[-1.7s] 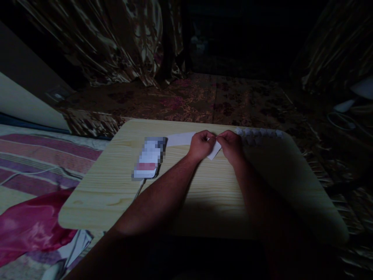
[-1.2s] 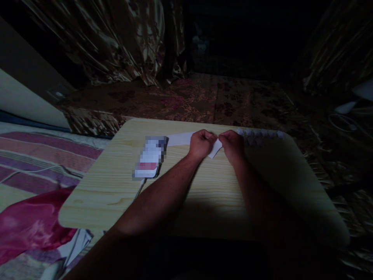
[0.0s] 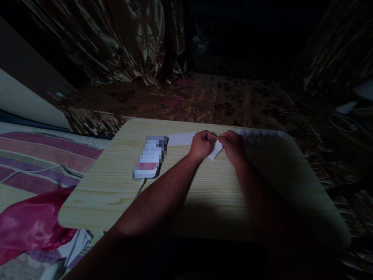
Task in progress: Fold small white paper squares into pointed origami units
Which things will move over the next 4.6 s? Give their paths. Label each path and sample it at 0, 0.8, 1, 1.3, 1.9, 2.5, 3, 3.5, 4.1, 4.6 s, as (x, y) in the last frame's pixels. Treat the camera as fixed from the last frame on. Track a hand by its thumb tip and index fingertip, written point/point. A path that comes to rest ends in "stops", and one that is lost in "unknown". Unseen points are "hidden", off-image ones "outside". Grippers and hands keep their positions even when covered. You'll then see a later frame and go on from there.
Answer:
white paper square being folded: (216, 149) (217, 148) (216, 147) (216, 148) (217, 145) (214, 140) (214, 140) (216, 141) stops
left hand: (215, 139)/(215, 141) (216, 136)/(214, 141) (216, 136)/(214, 141) (215, 136)/(215, 140) (214, 135)/(213, 140) (208, 130)/(211, 131) (211, 132)/(210, 132) (212, 133)/(212, 131) (215, 135)/(215, 130) (215, 138)/(216, 130)
right hand: (219, 137)/(220, 139) (218, 135)/(219, 139) (218, 136)/(219, 139) (218, 136)/(221, 140) (221, 133)/(223, 139) (218, 139)/(221, 132) stops

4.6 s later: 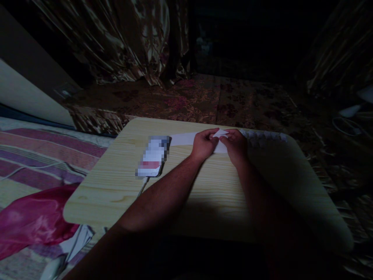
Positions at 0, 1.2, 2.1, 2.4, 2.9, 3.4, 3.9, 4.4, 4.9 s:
left hand: (219, 139)/(219, 130) (220, 135)/(219, 131) (220, 140)/(222, 133) (220, 140)/(223, 136) (219, 140)/(221, 135) (217, 139)/(219, 133) (215, 137)/(216, 135) (217, 139)/(218, 139) (222, 139)/(220, 138)

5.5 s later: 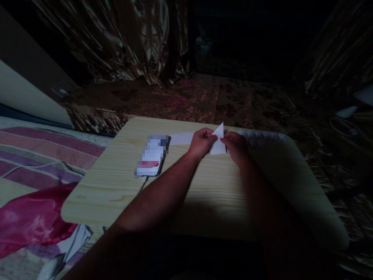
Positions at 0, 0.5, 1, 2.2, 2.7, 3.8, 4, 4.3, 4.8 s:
white paper square being folded: (219, 140) (217, 143) (217, 144) (217, 152) (216, 151) (217, 149) (217, 149) (216, 151) (214, 152)
left hand: (219, 136)/(214, 137) (220, 135)/(215, 139) (220, 136)/(216, 139) (216, 133)/(213, 136) (213, 130)/(210, 135) (222, 137)/(216, 140) (222, 135)/(216, 140) (220, 136)/(214, 138) (214, 133)/(210, 135)
right hand: (220, 139)/(222, 140) (218, 142)/(219, 142) (220, 139)/(220, 143) (217, 144)/(220, 147) (217, 144)/(219, 147) (217, 142)/(219, 146) (217, 142)/(219, 145) (216, 143)/(218, 146) (214, 145)/(218, 148)

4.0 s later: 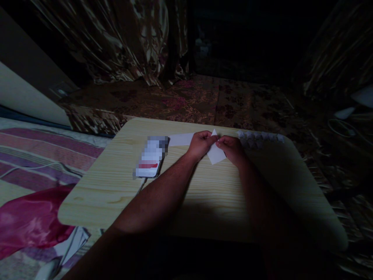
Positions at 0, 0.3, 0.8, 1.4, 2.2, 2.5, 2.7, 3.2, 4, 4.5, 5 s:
white paper square being folded: (216, 150) (215, 152) (213, 153) (217, 147) (219, 140) (220, 141) (220, 140) (219, 136) stops
left hand: (221, 136)/(215, 141) (219, 137)/(213, 139) (213, 134)/(209, 136) (216, 135)/(213, 138) (215, 135)/(214, 136) (216, 136)/(215, 137) stops
right hand: (216, 143)/(218, 146) (215, 144)/(217, 147) (213, 146)/(217, 149) (218, 141)/(220, 145) (227, 133)/(227, 136) (224, 134)/(225, 138) (222, 136)/(223, 140) (219, 138)/(220, 141) (218, 140)/(220, 145) stops

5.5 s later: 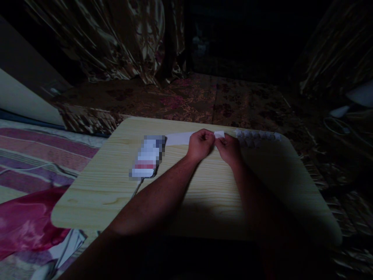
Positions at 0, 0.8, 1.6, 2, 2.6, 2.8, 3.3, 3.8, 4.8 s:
white paper square being folded: (219, 135) (217, 136) (216, 141) (216, 145) stops
right hand: (216, 140)/(217, 143) (221, 136)/(219, 138) (221, 136)/(220, 138) (220, 136)/(218, 138) (218, 136)/(221, 137) (218, 136)/(220, 134) (217, 136)/(218, 136) (219, 136)/(219, 138) (217, 138)/(218, 140)

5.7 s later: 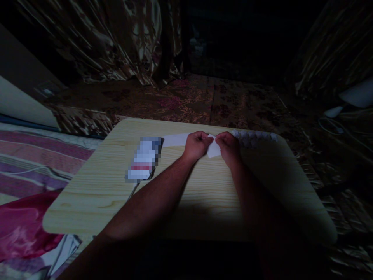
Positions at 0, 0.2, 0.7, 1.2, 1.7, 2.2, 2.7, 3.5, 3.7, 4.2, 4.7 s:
white paper square being folded: (213, 148) (213, 147) (213, 148) (213, 148) (212, 149) (213, 149) (215, 143) (213, 134) (211, 132) (214, 137) (212, 133)
left hand: (214, 138)/(210, 141) (214, 138)/(209, 142) (215, 140)/(210, 144) (213, 140)/(208, 142) (212, 138)/(207, 142) (209, 136)/(209, 139) (209, 135)/(209, 137) (209, 134)/(205, 135) (209, 134)/(204, 131) (216, 142)/(212, 136) (215, 138)/(209, 132)
right hand: (216, 138)/(216, 140) (215, 138)/(216, 140) (216, 138)/(216, 140) (215, 139)/(215, 140) (214, 140)/(215, 141) (214, 139)/(215, 140) (217, 136)/(219, 136) (218, 134)/(219, 135) (218, 134)/(219, 138) (220, 133)/(222, 135) (215, 135)/(217, 137)

